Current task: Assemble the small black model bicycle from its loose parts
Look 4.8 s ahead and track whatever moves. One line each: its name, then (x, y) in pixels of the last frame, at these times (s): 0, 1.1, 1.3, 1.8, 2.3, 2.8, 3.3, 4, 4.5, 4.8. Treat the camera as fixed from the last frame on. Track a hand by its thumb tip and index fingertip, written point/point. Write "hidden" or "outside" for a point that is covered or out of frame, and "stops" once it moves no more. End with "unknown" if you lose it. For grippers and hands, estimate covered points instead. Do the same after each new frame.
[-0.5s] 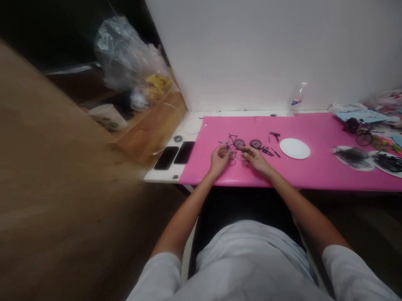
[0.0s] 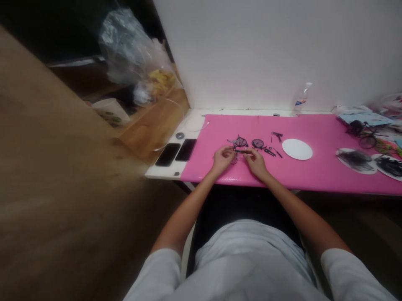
small oblong black bicycle part: (242, 151) (241, 154) (241, 154) (241, 154) (241, 153) (238, 154) (235, 153) (229, 147) (224, 142) (223, 143)
left hand: (237, 152)/(234, 149) (239, 156)/(238, 152) (239, 158)/(239, 152) (239, 159)/(240, 153) (239, 158)/(240, 152) (239, 159)/(239, 154) (236, 155)/(237, 151) (231, 149)/(231, 145) (226, 146)/(226, 143) (225, 145)/(224, 145)
right hand: (244, 153)/(242, 151) (242, 156)/(242, 152) (241, 155)/(243, 155) (242, 154)/(243, 156) (242, 155)/(243, 154) (240, 157)/(243, 155) (238, 159)/(239, 154) (256, 154)/(253, 151) (253, 155)/(251, 154) (252, 155)/(251, 154)

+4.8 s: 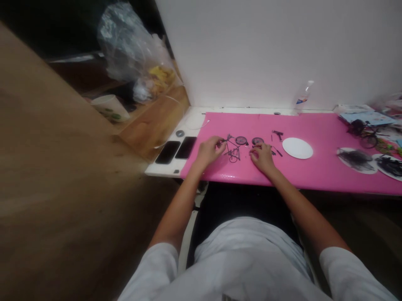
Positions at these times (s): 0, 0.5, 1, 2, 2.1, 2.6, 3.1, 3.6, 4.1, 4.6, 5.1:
black model bicycle frame: (234, 147) (234, 155) (234, 159) (237, 155) (237, 155) (239, 154) (246, 159) (247, 160) (247, 160) (242, 156) (240, 154)
small oblong black bicycle part: (223, 140) (224, 143) (229, 146) (229, 143) (228, 143) (232, 142) (242, 144) (244, 146) (245, 147) (239, 142) (241, 145)
left hand: (225, 143)/(224, 143) (229, 146)/(228, 145) (234, 148)/(233, 147) (235, 143)/(234, 146) (234, 142)/(233, 145) (231, 138)/(236, 143) (238, 143)/(244, 147) (241, 146)/(242, 149) (242, 147)/(243, 149) (236, 142)/(240, 146) (243, 148)/(242, 144)
right hand: (252, 153)/(251, 153) (250, 153)/(249, 154) (254, 147)/(251, 149) (242, 157)/(240, 160) (244, 156)/(241, 159) (253, 147)/(251, 149) (252, 148)/(250, 149) (250, 146)/(251, 148) (249, 149)/(251, 148) (256, 144)/(256, 145) (262, 143)/(260, 143)

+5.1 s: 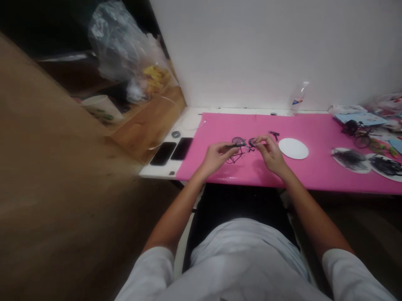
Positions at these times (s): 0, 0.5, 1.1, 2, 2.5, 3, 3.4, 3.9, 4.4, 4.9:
black model bicycle frame: (236, 155) (240, 161) (236, 163) stops
small oblong black bicycle part: (237, 145) (239, 154) stops
left hand: (239, 149)/(238, 145) (246, 157)/(247, 152) (246, 158)/(246, 153) (245, 157)/(244, 158) (245, 157)/(244, 157) (244, 157)/(244, 155) (244, 156)/(245, 153) (245, 158)/(245, 156) (244, 159)/(245, 158) (243, 159)/(245, 160)
right hand: (257, 143)/(256, 144) (248, 152)/(247, 152) (247, 153)/(246, 153) (247, 153)/(245, 154) (246, 152)/(245, 153) (246, 152)/(246, 153) (245, 153)/(245, 152) (245, 153)/(245, 154) (245, 155)/(245, 156) (245, 156)/(245, 157)

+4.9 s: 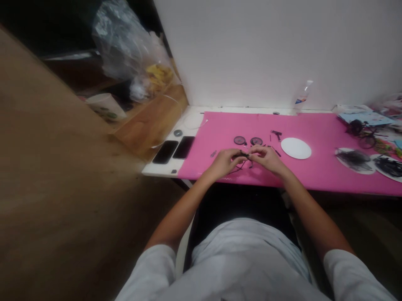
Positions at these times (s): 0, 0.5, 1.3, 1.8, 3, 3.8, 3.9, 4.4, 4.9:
black model bicycle frame: (237, 164) (236, 164) (232, 159) (229, 158) stops
small oblong black bicycle part: (242, 155) (241, 154) (232, 146) (228, 146) hidden hidden hidden hidden hidden
small black screwdriver: (278, 153) (278, 153) (277, 152) (277, 152) (254, 147) (243, 148) stops
left hand: (245, 158)/(247, 159) (245, 157)/(246, 158) (236, 147)/(234, 150) (230, 146)/(231, 149) (232, 150)/(232, 153) (234, 152)/(234, 156) stops
right hand: (248, 156)/(247, 156) (247, 155)/(247, 155) (265, 147)/(263, 146) (277, 150)/(280, 153) (252, 140)/(252, 144) (244, 143)/(245, 144) stops

